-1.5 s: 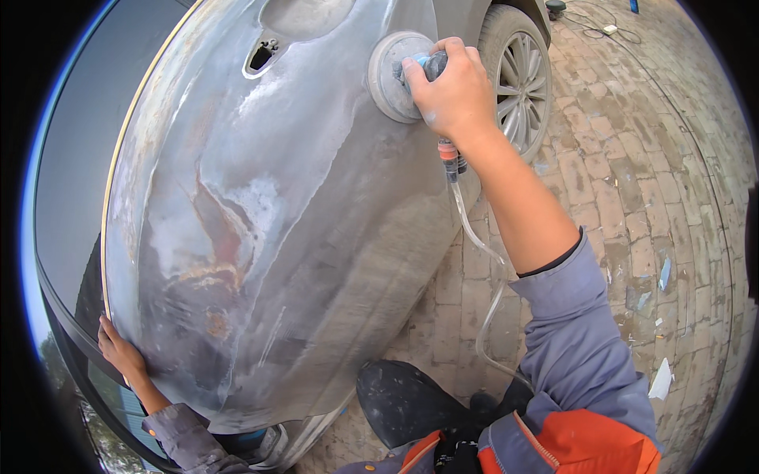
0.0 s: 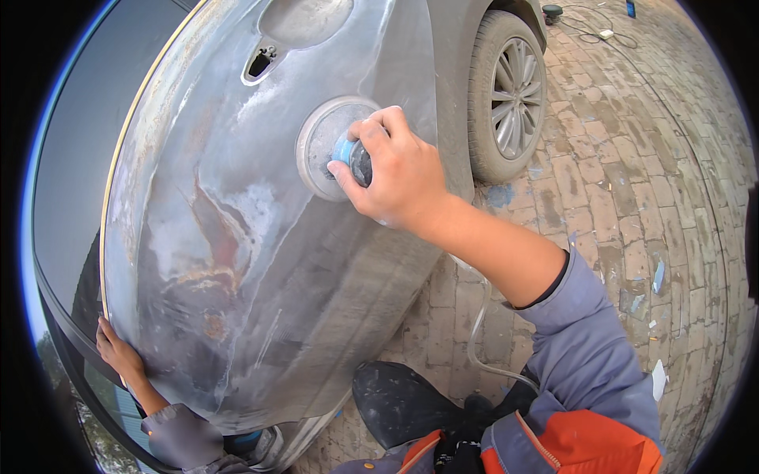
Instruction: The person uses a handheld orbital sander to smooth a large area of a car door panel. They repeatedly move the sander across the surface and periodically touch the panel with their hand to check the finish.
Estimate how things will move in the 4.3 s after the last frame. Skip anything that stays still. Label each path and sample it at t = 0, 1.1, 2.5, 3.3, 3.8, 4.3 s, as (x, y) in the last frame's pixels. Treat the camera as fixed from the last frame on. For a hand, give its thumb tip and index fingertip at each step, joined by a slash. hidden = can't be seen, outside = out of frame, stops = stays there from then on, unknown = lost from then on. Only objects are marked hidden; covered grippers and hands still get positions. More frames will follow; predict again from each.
blue orbital sander with air hose: (344, 152) (388, 84) (339, 152) (305, 244) (320, 271) (326, 226)
left hand: (101, 319)/(99, 321) (101, 318)/(98, 319) (104, 321)/(101, 320) (353, 344)/(357, 316) (312, 303)/(345, 259) (321, 253)/(353, 216)
right hand: (340, 162)/(357, 132) (382, 78)/(416, 63) (333, 168)/(349, 137) (307, 260)/(303, 235) (318, 288)/(320, 265) (318, 240)/(333, 210)

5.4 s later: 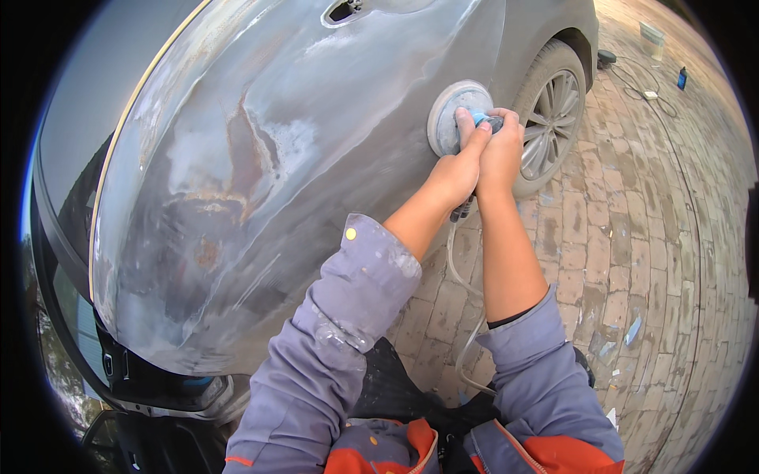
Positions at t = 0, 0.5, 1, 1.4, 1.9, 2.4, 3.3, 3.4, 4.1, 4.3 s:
blue orbital sander with air hose: (472, 120) (445, 82) (445, 76) (464, 79) (432, 85) (451, 80) (416, 97) (405, 100) (490, 191) (504, 218)
left hand: (480, 127)/(475, 170) (455, 111)/(477, 139) (450, 135)/(469, 139) (464, 144)/(473, 149) (458, 168)/(464, 162) (466, 167)/(473, 170) (448, 188)/(460, 190) (446, 192)/(457, 193) (424, 274)/(418, 255) (398, 198)/(382, 151)
right hand: (458, 113)/(493, 113) (429, 77)/(469, 72) (428, 75)/(467, 72) (452, 73)/(489, 72) (424, 85)/(463, 74) (442, 76)/(481, 71) (402, 101)/(441, 82) (393, 106)/(432, 84) (485, 173)/(513, 172) (500, 202)/(526, 200)

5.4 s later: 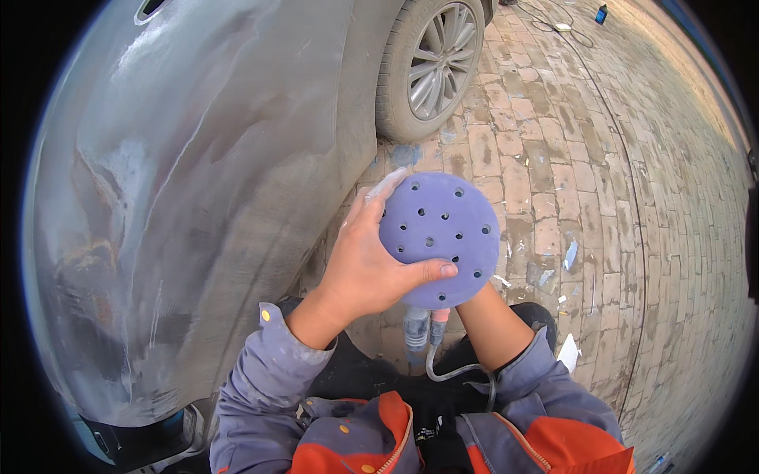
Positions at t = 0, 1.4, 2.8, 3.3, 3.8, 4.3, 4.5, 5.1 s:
blue orbital sander with air hose: (439, 243) (416, 245) (395, 239) (394, 238) (388, 238) (386, 237) (386, 236) (384, 249)
left hand: (451, 270)/(396, 176) (382, 255)/(340, 190) (325, 22)/outside (320, 110)/(327, 53) (270, 110)/(266, 38) (250, 180)/(239, 111) (236, 207)/(222, 144) (176, 339)/(137, 328)
right hand: (454, 226)/(411, 189) (444, 246)/(395, 209) (406, 205)/(392, 223) (401, 205)/(388, 222) (396, 203)/(386, 221) (396, 202)/(386, 220) (392, 205)/(385, 222) (382, 244)/(384, 221)

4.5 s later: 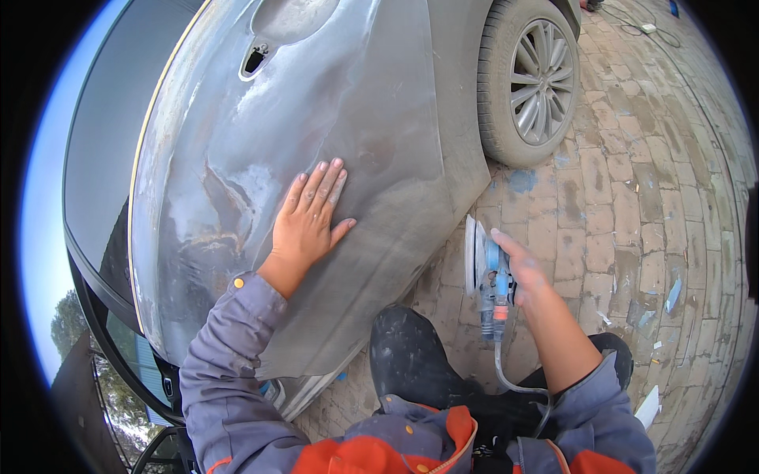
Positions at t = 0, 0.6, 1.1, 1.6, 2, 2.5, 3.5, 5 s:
blue orbital sander with air hose: (487, 260) (487, 272) (495, 272) (486, 271) (493, 272) (428, 204) (336, 201) (301, 228)
left hand: (353, 221)/(339, 169) (281, 321)/(248, 305) (190, 347)/(172, 356) (199, 315)/(169, 317) (193, 161)/(163, 125) (195, 121)/(213, 68) (196, 101)/(210, 52) (197, 99)/(212, 50)
right hand: (495, 231)/(489, 246) (484, 267)/(491, 245) (489, 262)/(498, 248) (482, 262)/(495, 249) (488, 260)/(503, 248) (432, 190)/(460, 193) (343, 195)/(367, 204) (303, 228)/(330, 230)

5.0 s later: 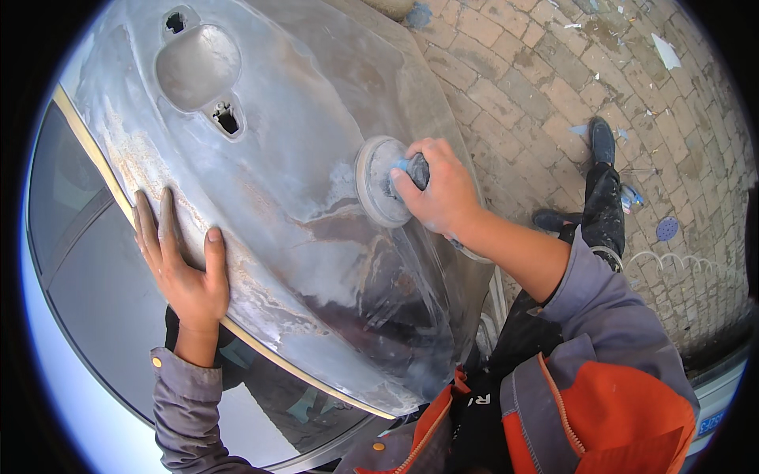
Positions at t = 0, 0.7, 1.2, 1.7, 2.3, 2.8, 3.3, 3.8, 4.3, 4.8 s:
blue orbital sander with air hose: (395, 179) (409, 196) (399, 214) (418, 202) (416, 239) (422, 233) (441, 220) (418, 270) (433, 252) (447, 240)
right hand: (398, 176)/(410, 155) (410, 191)/(423, 174) (401, 216)/(414, 192) (422, 195)/(435, 181) (419, 244)/(431, 225) (425, 235)/(437, 216) (442, 217)/(455, 206) (421, 281)/(433, 261) (434, 256)/(448, 237) (449, 237)/(462, 224)

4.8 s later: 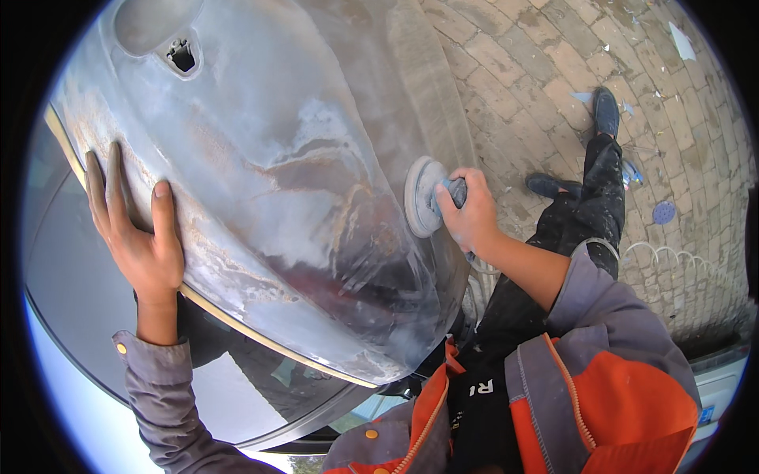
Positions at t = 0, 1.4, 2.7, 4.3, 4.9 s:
blue orbital sander with air hose: (436, 196) (363, 219) (314, 173) (410, 198) (446, 214)
right hand: (438, 192)/(454, 179) (364, 238)/(379, 211) (315, 192)/(328, 156) (412, 199)/(428, 180) (450, 205)/(462, 196)

